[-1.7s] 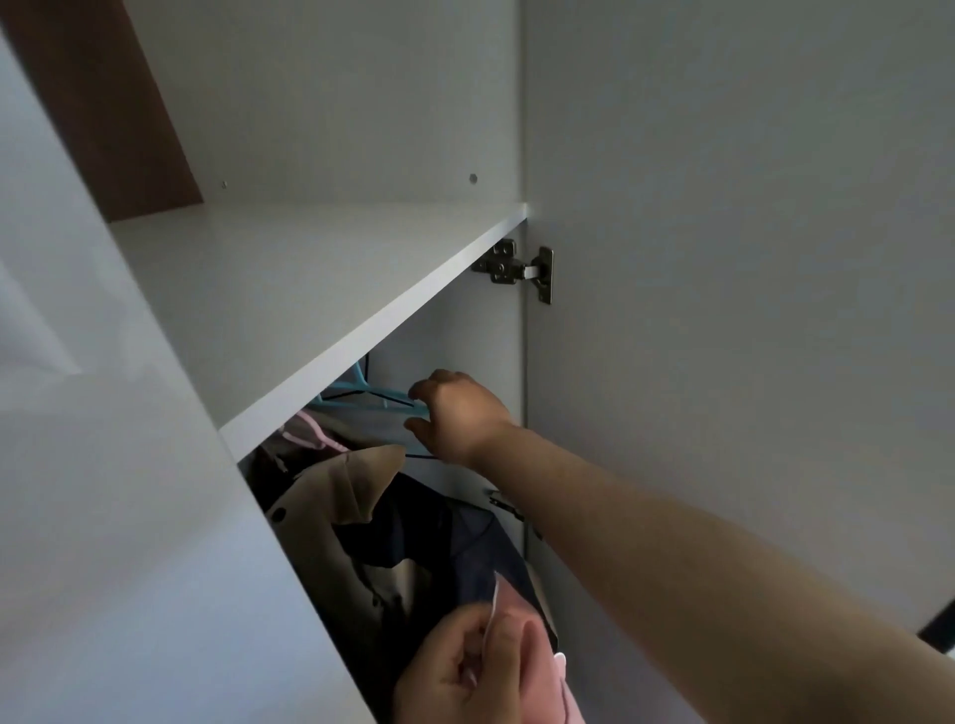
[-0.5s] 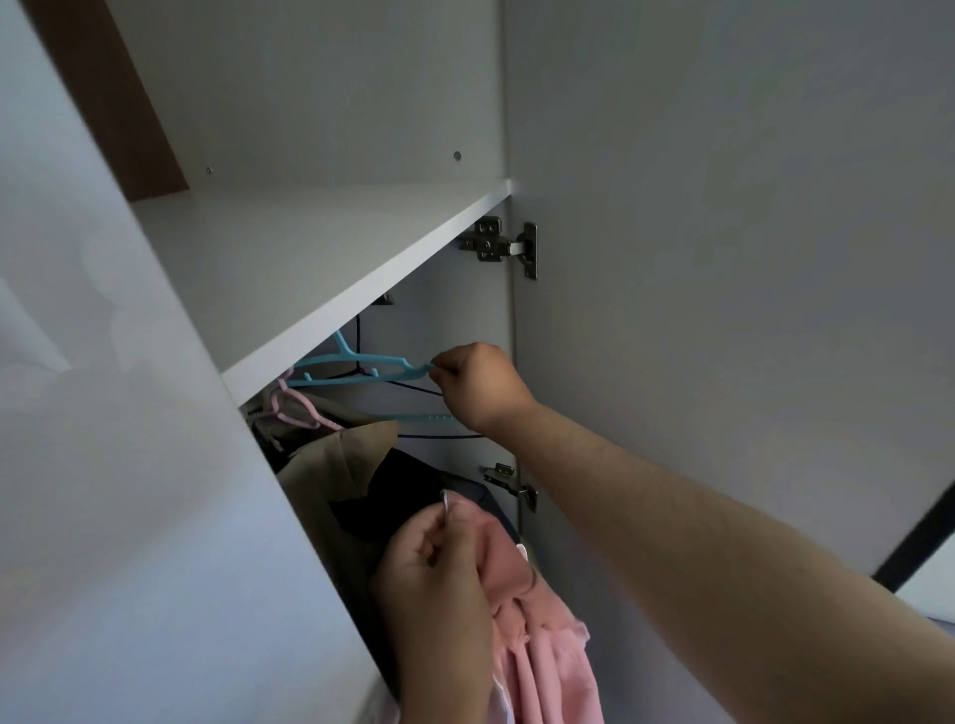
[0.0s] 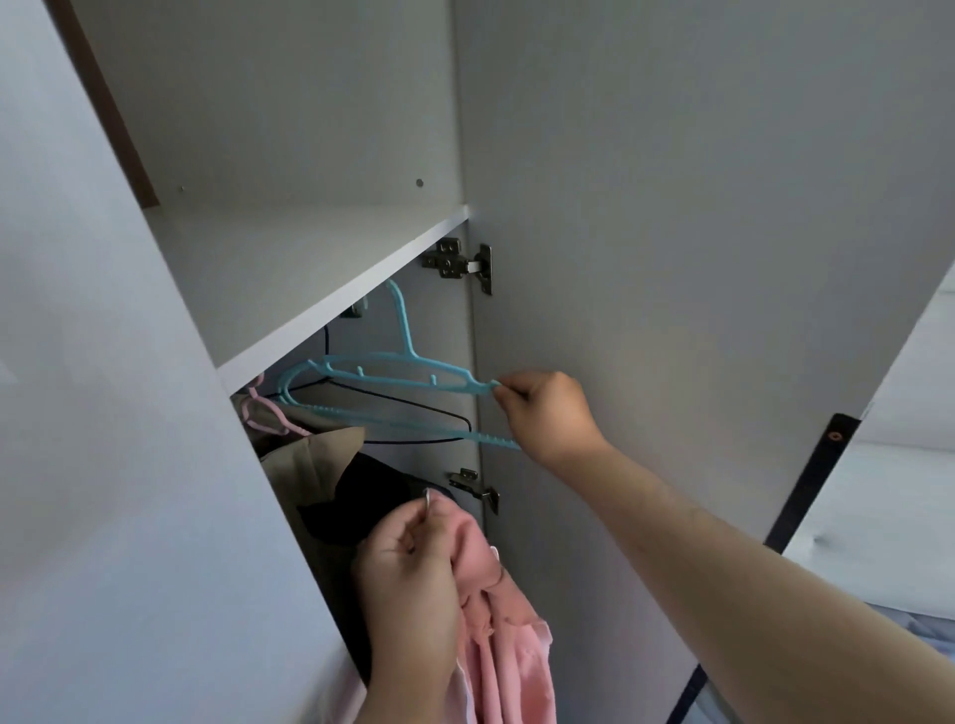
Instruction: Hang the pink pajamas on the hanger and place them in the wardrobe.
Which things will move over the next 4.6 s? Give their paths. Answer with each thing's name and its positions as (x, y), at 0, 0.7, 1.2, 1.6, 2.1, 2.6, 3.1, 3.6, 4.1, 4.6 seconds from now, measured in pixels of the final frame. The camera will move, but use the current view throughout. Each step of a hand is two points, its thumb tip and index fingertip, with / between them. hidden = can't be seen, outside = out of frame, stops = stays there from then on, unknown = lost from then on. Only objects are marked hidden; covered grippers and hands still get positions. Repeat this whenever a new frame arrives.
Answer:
pink pajama shirt: (500, 634) outside hidden hidden hidden hidden hidden hidden hidden hidden
turquoise plastic hanger: (403, 384) outside hidden hidden hidden hidden hidden hidden hidden hidden
left hand: (435, 500)/(448, 503) outside unknown
right hand: (497, 389)/(495, 408) outside unknown

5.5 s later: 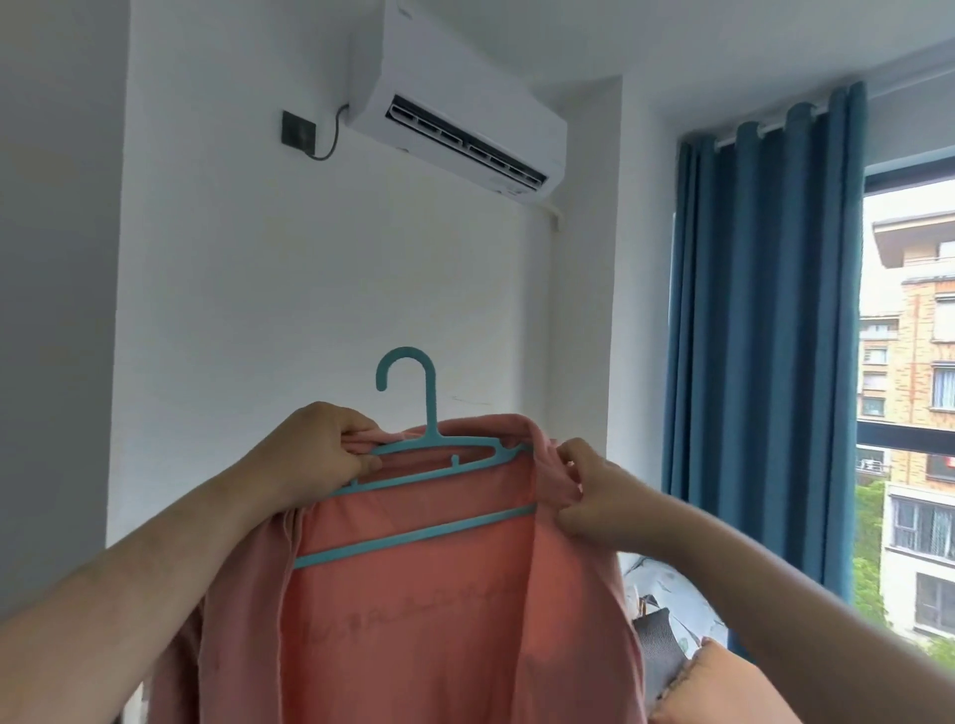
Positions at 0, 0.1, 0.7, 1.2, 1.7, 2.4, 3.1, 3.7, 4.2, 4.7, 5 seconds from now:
pink pajama shirt: (410, 605) (401, 605) (409, 643) (463, 619) (482, 595) (464, 624) (478, 635) (457, 606) (446, 599) (464, 601) (464, 605)
turquoise plastic hanger: (430, 476) (431, 472) (450, 528) (485, 521) (506, 486) (496, 530) (496, 535) (460, 511) (445, 487) (465, 508) (465, 507)
left hand: (381, 463)/(396, 454) (392, 459)/(399, 453) (392, 502)/(395, 495) (382, 406)/(375, 410) (407, 445)/(403, 432) (443, 474)/(427, 507) (456, 502)/(429, 511) (414, 471)/(421, 481) (392, 462)/(400, 459) (425, 490)/(418, 482) (428, 484)/(423, 476)
right hand: (558, 509)/(548, 475) (534, 502)/(550, 458) (445, 471)/(451, 483) (482, 466)/(496, 478) (507, 439)/(516, 448) (487, 472)/(496, 483) (487, 485)/(478, 465) (538, 425)/(546, 440) (532, 470)/(535, 458) (575, 411)/(551, 434) (560, 463)/(562, 455)

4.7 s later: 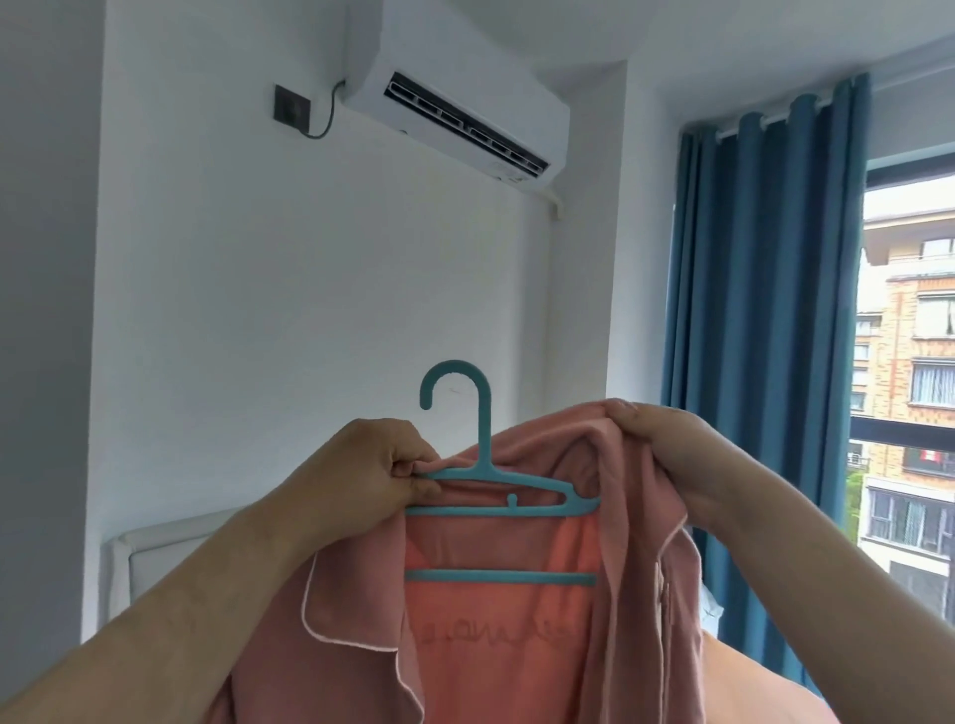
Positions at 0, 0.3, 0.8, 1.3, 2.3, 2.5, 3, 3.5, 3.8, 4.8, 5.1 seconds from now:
pink pajama shirt: (485, 612) (483, 614) (489, 621) (493, 603) outside hidden hidden hidden hidden hidden hidden
turquoise plastic hanger: (483, 511) (483, 509) (497, 520) (544, 500) outside hidden hidden hidden hidden outside outside
left hand: (440, 491)/(432, 482) (442, 484)/(437, 476) (460, 503)/(451, 489) (441, 426)/(415, 455) outside outside unknown
right hand: (601, 407)/(576, 431) (581, 462)/(583, 453) (483, 478)/(501, 493) (546, 442)/(561, 459) outside unknown

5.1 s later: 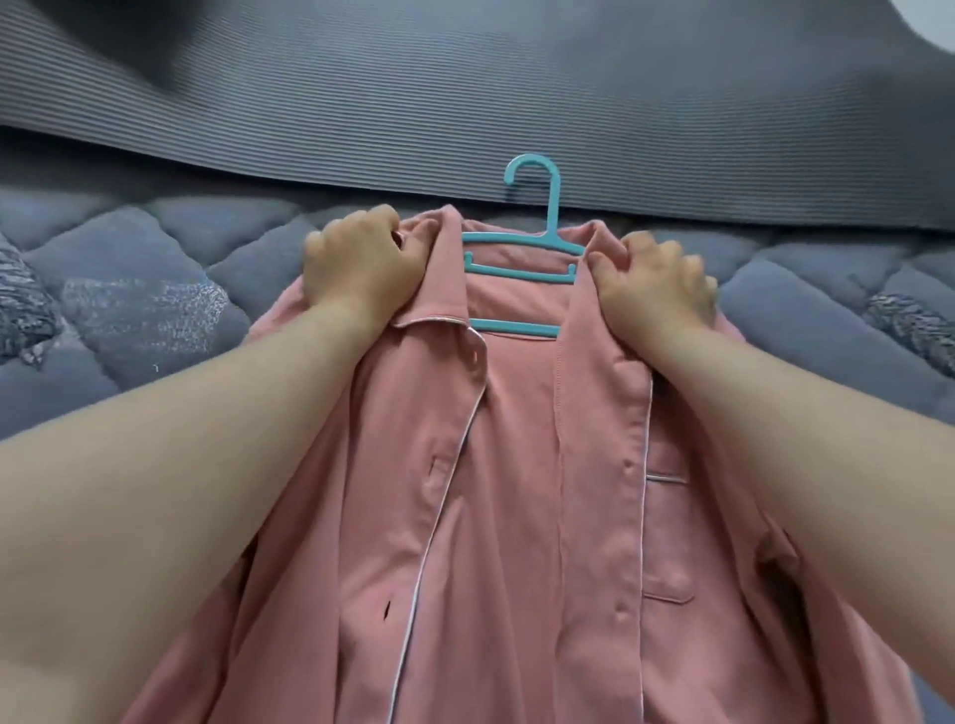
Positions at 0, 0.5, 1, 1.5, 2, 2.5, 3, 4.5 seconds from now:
pink pajama shirt: (515, 500) (528, 643) (513, 680) (490, 713) outside outside stops
left hand: (428, 222)/(391, 249) (468, 522)/(446, 460) outside outside outside outside outside outside
right hand: (594, 254)/(627, 257) (604, 495)/(603, 446) outside outside outside outside outside outside

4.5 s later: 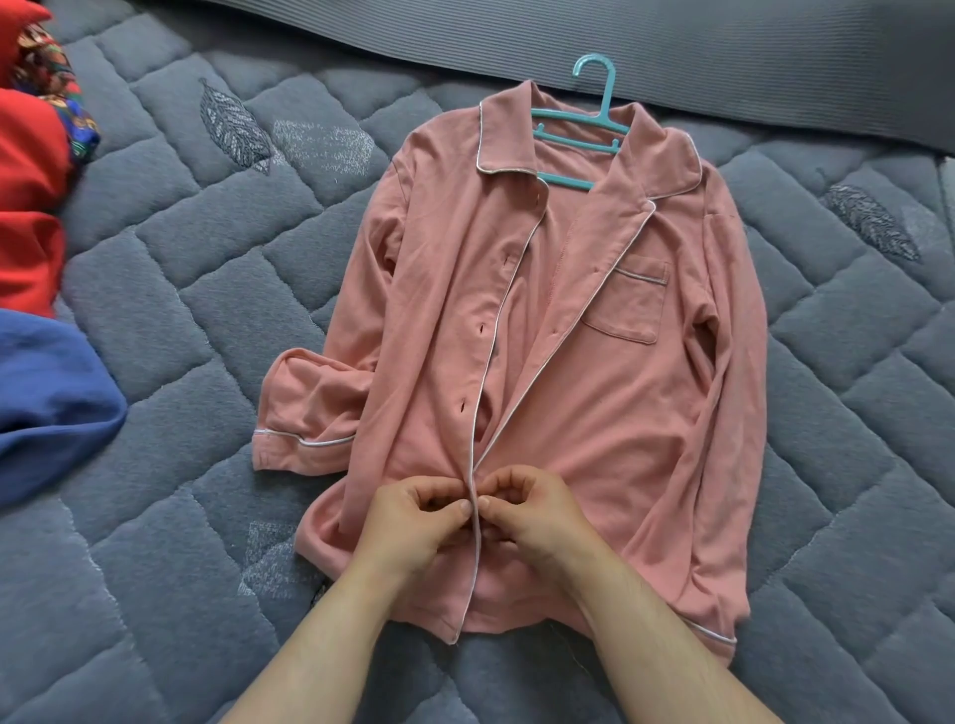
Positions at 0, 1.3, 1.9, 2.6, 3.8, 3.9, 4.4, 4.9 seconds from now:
left hand: (469, 509)/(481, 496) (473, 501)/(473, 509) (476, 428)/(472, 442) (469, 422)/(485, 413) (495, 419)/(495, 415) (496, 422)/(495, 417) (492, 423)/(497, 424) (482, 421)/(483, 421)
right hand: (473, 507)/(477, 499) (491, 500)/(495, 494) (534, 435)/(520, 435) (501, 406)/(507, 410) (493, 389)/(494, 406) (494, 397)/(499, 410) (502, 412)/(504, 409) (503, 416)/(488, 408)

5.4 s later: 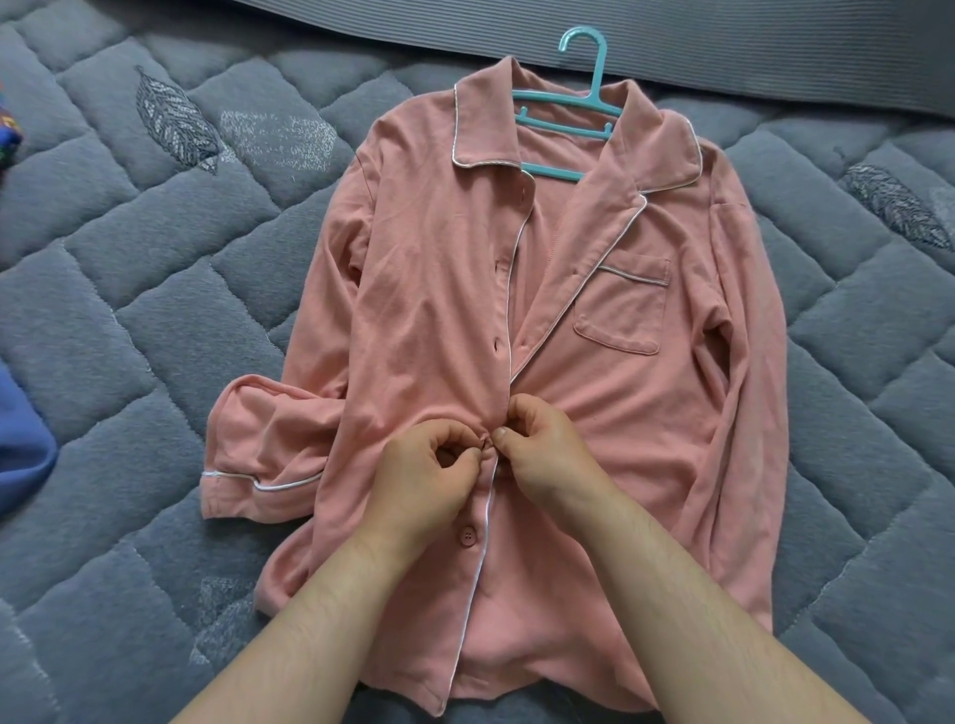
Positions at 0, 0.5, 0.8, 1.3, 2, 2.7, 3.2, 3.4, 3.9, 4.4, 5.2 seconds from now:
pink pajama shirt: (530, 381) (528, 380) (528, 381) (528, 381) (527, 386) (528, 379) (527, 379) (527, 376) (529, 378) (528, 380) (529, 360)
left hand: (479, 452)/(485, 454) (466, 438)/(474, 451) (464, 439)/(473, 453) (474, 439)/(472, 452) (488, 356)/(469, 351) (476, 354)/(489, 348) (483, 346)/(496, 340) (477, 342)/(499, 336) (495, 346)/(496, 346) (492, 342)/(495, 348) (493, 265)/(503, 270)
right hand: (496, 439)/(478, 429) (490, 434)/(482, 430) (483, 439)/(486, 436) (491, 440)/(499, 439) (506, 338)/(503, 340) (498, 334)/(500, 329) (490, 341)/(500, 335) (495, 342)/(500, 333) (498, 319)/(499, 329) (510, 333)/(510, 334) (546, 272)/(526, 243)

